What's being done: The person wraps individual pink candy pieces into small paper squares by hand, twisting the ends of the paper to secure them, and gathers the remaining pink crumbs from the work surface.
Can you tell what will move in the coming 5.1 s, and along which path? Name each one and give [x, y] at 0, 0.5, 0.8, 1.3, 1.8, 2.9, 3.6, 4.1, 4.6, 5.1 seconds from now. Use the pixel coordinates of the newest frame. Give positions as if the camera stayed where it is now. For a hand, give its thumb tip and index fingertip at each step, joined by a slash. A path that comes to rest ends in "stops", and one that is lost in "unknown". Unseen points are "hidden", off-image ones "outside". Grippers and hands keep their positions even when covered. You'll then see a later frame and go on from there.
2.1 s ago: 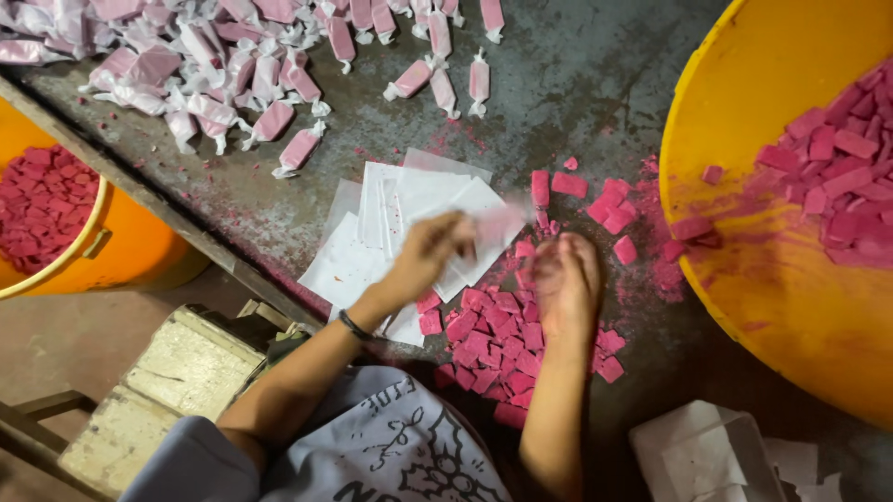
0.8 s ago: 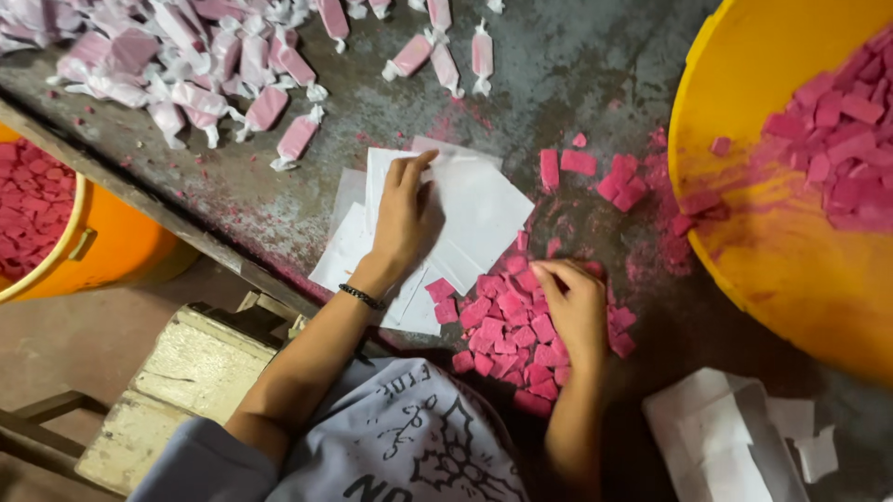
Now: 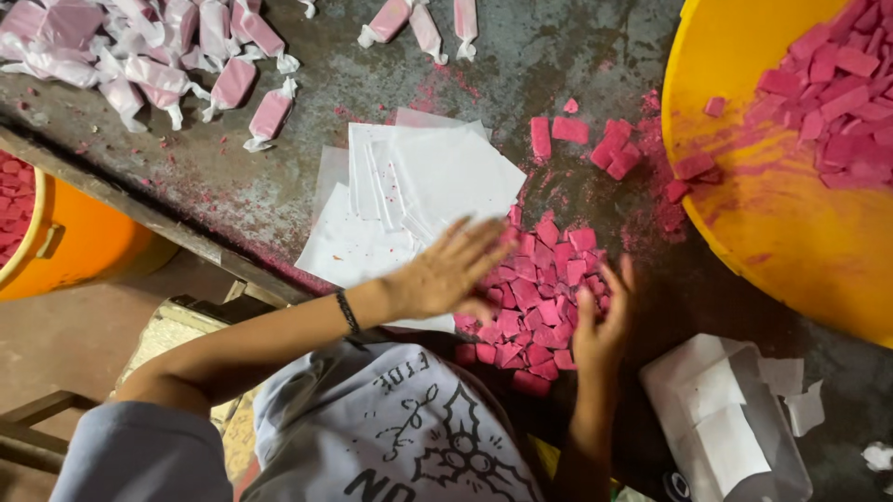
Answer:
stack of white paper squares: [419, 195] [383, 150] [368, 173] stops
pile of broken pink candy pieces: [537, 300] [530, 306] [545, 298] [556, 291] [564, 302] [558, 271] stops
rectangular pink candy: hidden hidden hidden hidden hidden [546, 359] [504, 228] [466, 156] [443, 125] [464, 118]
translucent paper wrapper: hidden hidden hidden hidden hidden [416, 102] [391, 106] [408, 105] [439, 124] [471, 110]
white paper square: [426, 318] [426, 318] [402, 300] [413, 286] hidden hidden hidden hidden hidden hidden
left hand: [489, 327]/[518, 241] [434, 195]/[449, 161] [456, 293]/[479, 233] [435, 314]/[476, 285] [442, 310]/[496, 228] [415, 131]/[432, 92] [374, 97]/[366, 92] [394, 93]/[393, 86] [433, 117]/[428, 83] [426, 133]/[427, 65]
right hand: [585, 290]/[600, 265] [501, 263]/[502, 247] [453, 304]/[459, 272] [490, 337]/[483, 312] [535, 388]/[622, 349] [550, 369]/[567, 363] [530, 244]/[530, 229] [489, 161]/[493, 145] [470, 118]/[495, 96] [482, 120]/[492, 118]

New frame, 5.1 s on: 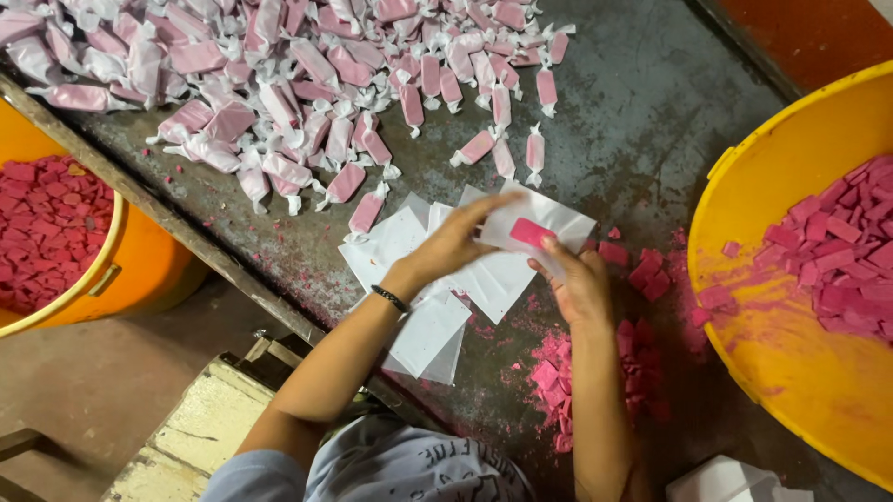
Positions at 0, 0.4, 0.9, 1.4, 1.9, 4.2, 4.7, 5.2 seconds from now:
rectangular pink candy: [533, 234] [525, 240] [519, 247] [530, 250] [495, 190] hidden hidden hidden
translucent paper wrapper: [540, 229] [528, 234] [519, 247] [530, 250] [495, 190] hidden hidden hidden
left hand: [503, 243]/[516, 194] [513, 242]/[508, 214] [510, 252]/[514, 237] [520, 250]/[501, 261] [483, 205]/[480, 164] [529, 396]/[546, 357] [494, 400]/[506, 378] [330, 330]/[332, 318]
right hand: [544, 236]/[551, 233] [516, 248]/[552, 214] [530, 251]/[538, 248] [553, 241]/[564, 252] [641, 317]/[626, 295] unknown

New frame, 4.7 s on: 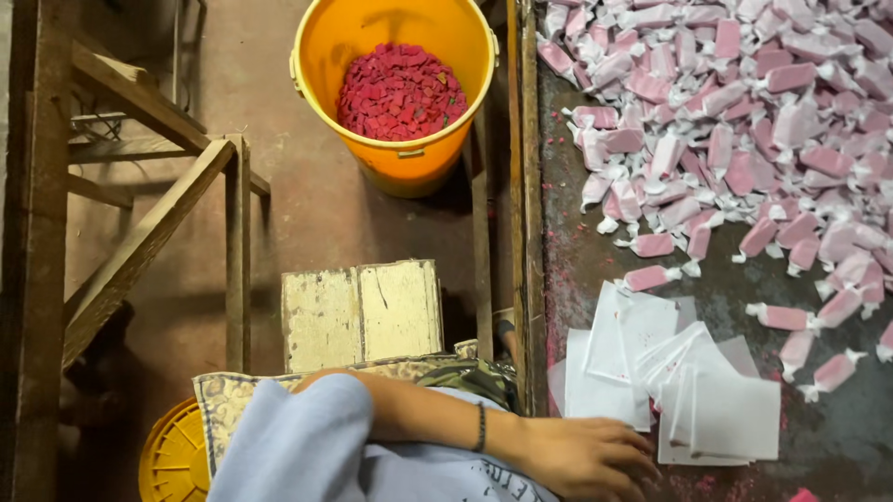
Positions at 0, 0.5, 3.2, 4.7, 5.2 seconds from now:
left hand: [618, 499]/[640, 496] [559, 318]/[568, 312] [428, 132]/[426, 127] outside outside

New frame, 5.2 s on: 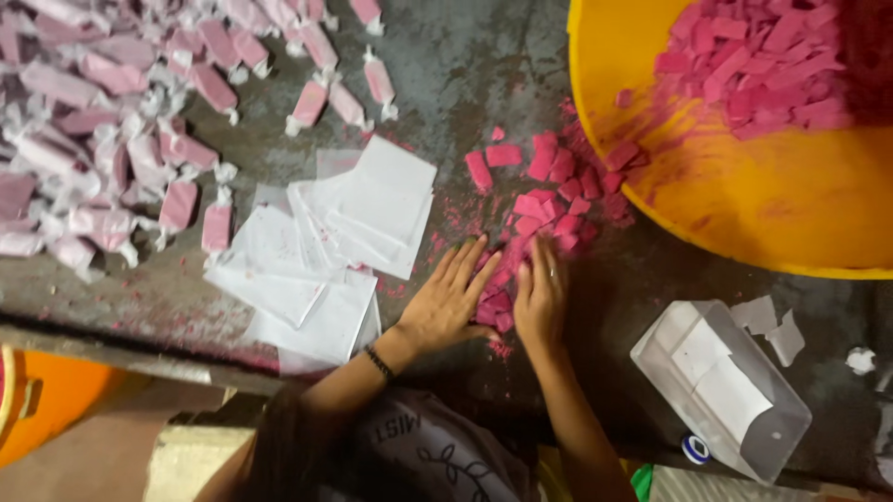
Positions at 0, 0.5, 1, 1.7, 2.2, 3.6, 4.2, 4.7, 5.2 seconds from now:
pile of broken pink candy pieces: [513, 265] [506, 280] [505, 283] [504, 276] [499, 278] [507, 278] [503, 289] [506, 285] [498, 286]
left hand: [497, 347]/[501, 253] [491, 342]/[499, 253] [492, 345]/[499, 253] [494, 342]/[499, 255] [496, 343]/[498, 256] [498, 343]/[501, 259] [495, 336]/[500, 259] [496, 336]/[499, 257] [504, 321]/[495, 252]
right hand: [527, 265]/[537, 240] [567, 247]/[592, 238] [550, 240]/[541, 229] [541, 193]/[573, 160] [533, 208]/[525, 194] [522, 176]/[530, 151] [463, 182]/[485, 152] [555, 176]/[571, 161] [485, 179]/[494, 162]

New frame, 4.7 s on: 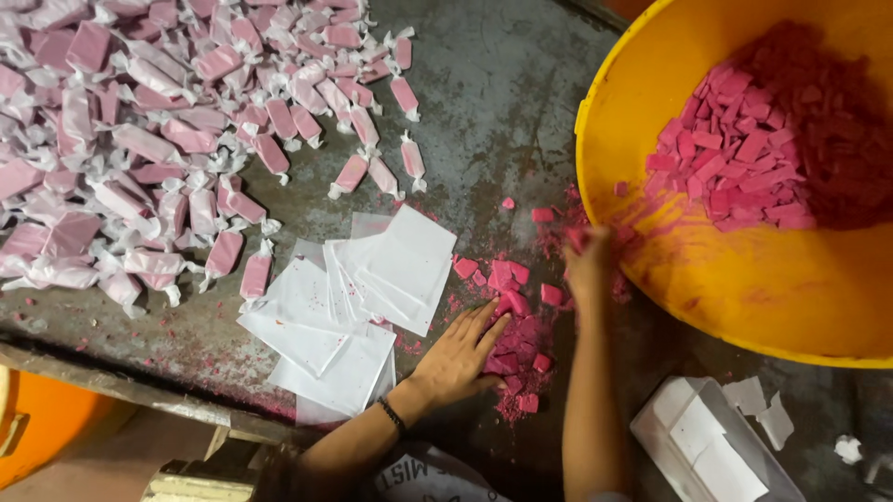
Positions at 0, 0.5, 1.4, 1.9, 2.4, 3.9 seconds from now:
pile of broken pink candy pieces: [516, 342] [506, 342] [518, 337] [519, 338] [508, 340] [483, 388]
left hand: [504, 391]/[511, 315] [514, 375]/[509, 309] [508, 364]/[501, 306] [513, 370]/[506, 312] [512, 359]/[501, 300] [458, 452]/[508, 352]
right hand: [560, 245]/[575, 233] [498, 243]/[507, 228] [616, 236]/[627, 234] [600, 199]/[602, 189] [474, 231]/[484, 215] [460, 437]/[510, 343]

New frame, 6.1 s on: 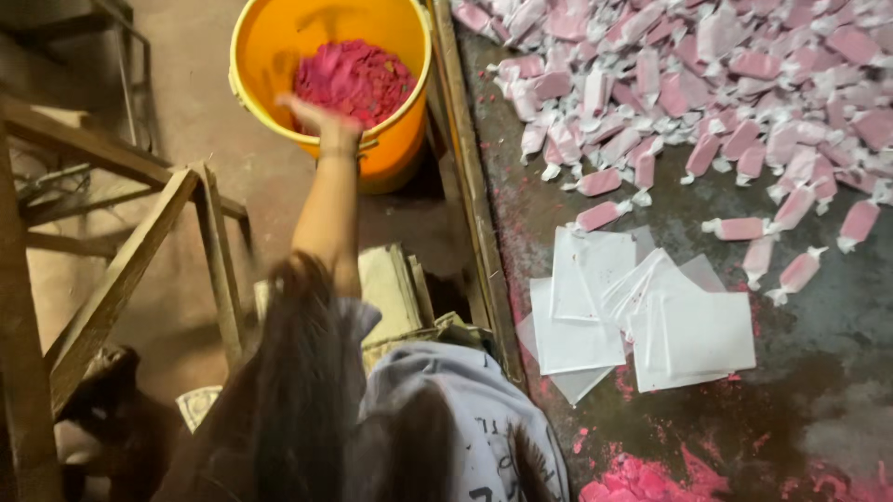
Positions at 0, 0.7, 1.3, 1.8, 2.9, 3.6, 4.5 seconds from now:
pile of broken pink candy pieces: [642, 482] [642, 482] outside outside [670, 484] [714, 493] [651, 353]
left hand: [275, 99]/[324, 63] [572, 474]/[684, 432] outside outside/[780, 493] [735, 430]/[740, 408] [731, 441]/[736, 469] [692, 338]/[714, 351]
right hand: [549, 480]/[548, 466] outside outside outside [643, 461]/[709, 473] [787, 495]/[739, 497] outside

